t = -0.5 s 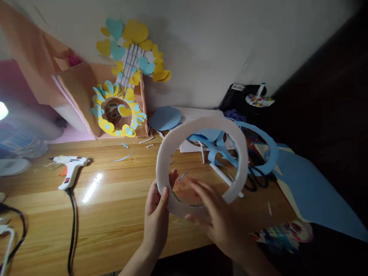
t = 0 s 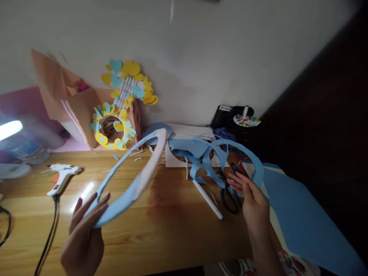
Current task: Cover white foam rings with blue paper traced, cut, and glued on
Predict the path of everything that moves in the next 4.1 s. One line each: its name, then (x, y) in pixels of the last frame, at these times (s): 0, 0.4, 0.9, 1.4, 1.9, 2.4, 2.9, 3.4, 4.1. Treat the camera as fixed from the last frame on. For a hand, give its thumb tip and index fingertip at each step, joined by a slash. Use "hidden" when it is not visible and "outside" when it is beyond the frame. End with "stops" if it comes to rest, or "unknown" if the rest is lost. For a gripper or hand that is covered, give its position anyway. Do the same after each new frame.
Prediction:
foam ring fully covered in blue on one side: (233, 165) (233, 165) (263, 143) (211, 172) (216, 183) (178, 173) (175, 158) (183, 147) (163, 203)
left hand: (109, 210)/(108, 203) (118, 204)/(127, 188) (120, 202)/(124, 186) (132, 194)/(135, 184) (181, 158)/(177, 158) (148, 173)/(146, 172) (152, 200)/(156, 193) (157, 213)/(162, 210) (128, 190)/(132, 187)
right hand: (242, 182)/(235, 174) (262, 179)/(266, 181) (294, 159)/(298, 160) (254, 178)/(242, 174) (258, 199)/(249, 194) (231, 184)/(221, 174) (216, 187)/(212, 183) (214, 199)/(211, 194) (209, 192)/(204, 193)

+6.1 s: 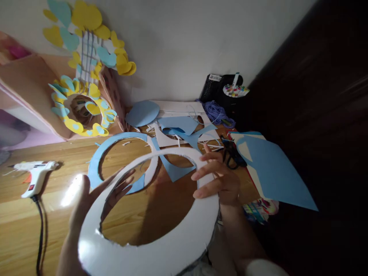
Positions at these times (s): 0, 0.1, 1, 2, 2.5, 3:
foam ring fully covered in blue on one side: (149, 211) (151, 208) (147, 165) (134, 159) (133, 158) (126, 158)
black scissors: (230, 154) (230, 154) (230, 154) (229, 155) (233, 161) (226, 165)
left hand: (95, 175)/(118, 172) (103, 179)/(117, 174) (112, 184)/(112, 174) (104, 188)/(104, 178) (103, 186)/(102, 175) (97, 188)/(95, 179)

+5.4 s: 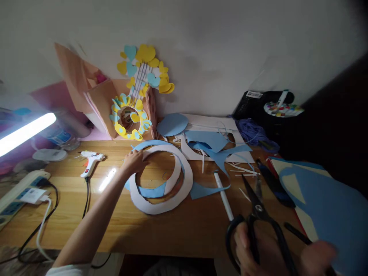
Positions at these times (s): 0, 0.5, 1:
foam ring fully covered in blue on one side: (161, 179) (159, 176) (162, 158)
left hand: (152, 160)/(149, 153) (139, 159)/(142, 161) (120, 171)/(125, 160)

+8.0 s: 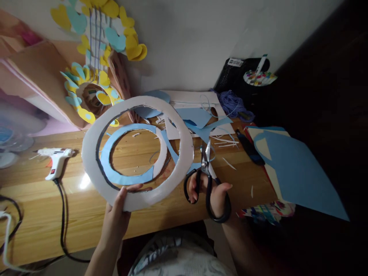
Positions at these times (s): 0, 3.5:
foam ring fully covered in blue on one side: (138, 153) (235, 136)
black scissors: (206, 180) (165, 194)
left hand: (126, 186)/(137, 186) (109, 187)/(103, 171)
right hand: (232, 183)/(194, 185) (199, 192)/(166, 203)

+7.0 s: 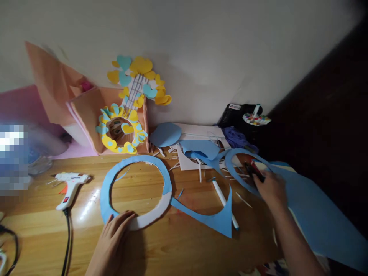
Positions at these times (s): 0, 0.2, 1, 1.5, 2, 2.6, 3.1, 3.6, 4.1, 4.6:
foam ring partly covered in blue paper: (137, 192) (137, 191) (138, 213) (140, 210) (155, 238) (147, 247) (154, 216) stops
round blue paper cutout: (166, 134) (166, 134) (166, 134) (178, 127) (189, 196) (163, 191) (190, 126) (182, 131) stops
large blue paper offcut: (202, 152) (202, 152) (202, 152) (202, 152) (202, 152) (202, 152) (202, 152) (201, 151) (191, 109) hidden
left hand: (124, 228)/(135, 215) (125, 227)/(135, 214) (172, 229)/(167, 216) (136, 180)/(137, 168) (123, 210)/(118, 211) (113, 227)/(105, 223) (124, 214)/(116, 213) (123, 217)/(117, 213) (123, 218)/(118, 214) (120, 222)/(117, 218)

